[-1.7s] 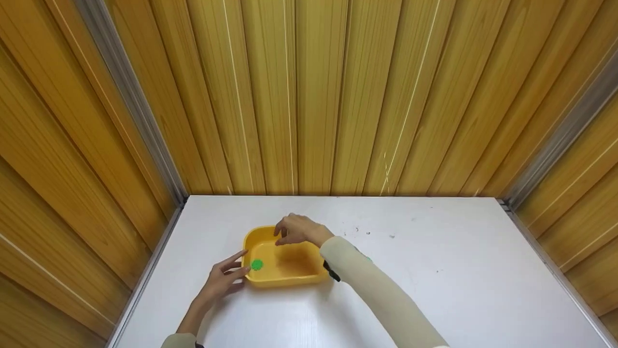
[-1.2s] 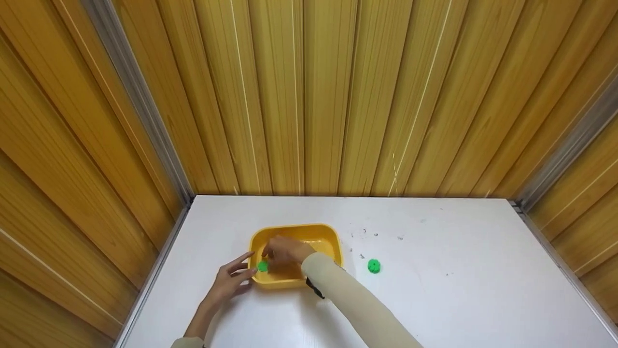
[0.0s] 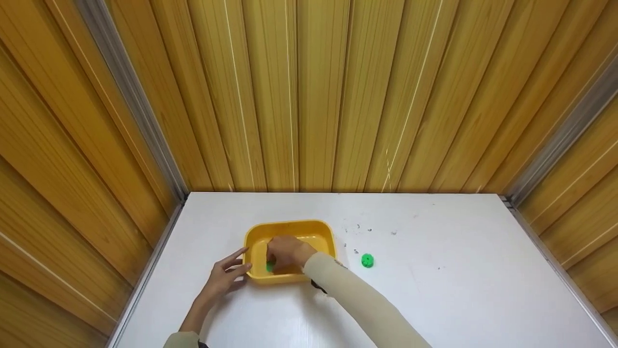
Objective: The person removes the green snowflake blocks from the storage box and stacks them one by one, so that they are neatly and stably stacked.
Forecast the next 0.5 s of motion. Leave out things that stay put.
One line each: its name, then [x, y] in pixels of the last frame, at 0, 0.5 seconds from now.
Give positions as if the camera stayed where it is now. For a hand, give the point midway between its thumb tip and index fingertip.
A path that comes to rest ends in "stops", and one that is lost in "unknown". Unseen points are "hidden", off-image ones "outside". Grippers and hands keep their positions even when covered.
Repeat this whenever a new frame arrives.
green snowflake block: [270, 267] [289, 259]
right hand: [276, 271] [293, 262]

